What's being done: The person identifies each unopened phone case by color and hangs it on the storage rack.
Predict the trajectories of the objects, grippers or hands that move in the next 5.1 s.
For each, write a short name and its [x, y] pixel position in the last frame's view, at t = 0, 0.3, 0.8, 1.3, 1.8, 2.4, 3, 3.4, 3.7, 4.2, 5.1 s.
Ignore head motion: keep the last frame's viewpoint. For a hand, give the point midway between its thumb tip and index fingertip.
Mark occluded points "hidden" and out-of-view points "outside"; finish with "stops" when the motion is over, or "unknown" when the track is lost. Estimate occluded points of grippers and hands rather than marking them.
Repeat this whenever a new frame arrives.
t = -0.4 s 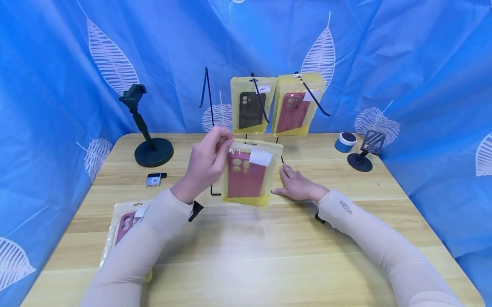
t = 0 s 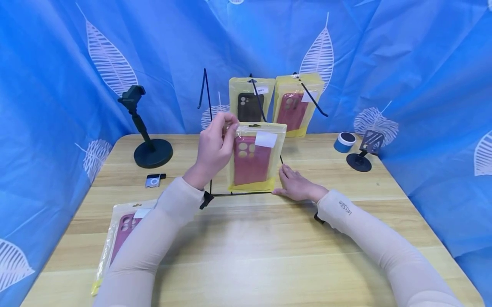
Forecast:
pink phone case in yellow-edged pouch: [254, 158] [260, 154] [261, 152] [258, 143] [254, 132] [252, 123] [253, 118] [254, 115] [252, 114] stops
left hand: [235, 122] [244, 119] [247, 117] [246, 108] [243, 97] [240, 88] [240, 83] [243, 83] [243, 81] [234, 94] [146, 199]

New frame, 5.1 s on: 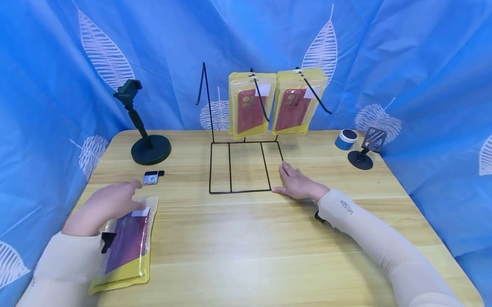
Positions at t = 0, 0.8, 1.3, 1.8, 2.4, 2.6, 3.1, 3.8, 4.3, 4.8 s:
pink phone case in yellow-edged pouch: [128, 243] [126, 245] [132, 252] [147, 232] [192, 206] [214, 193] [260, 170] [263, 153] [260, 134] [257, 126]
left hand: [143, 197] [123, 218] [123, 227] [134, 204] [195, 170] [213, 159] [253, 132] [256, 117] [252, 101] [247, 90]

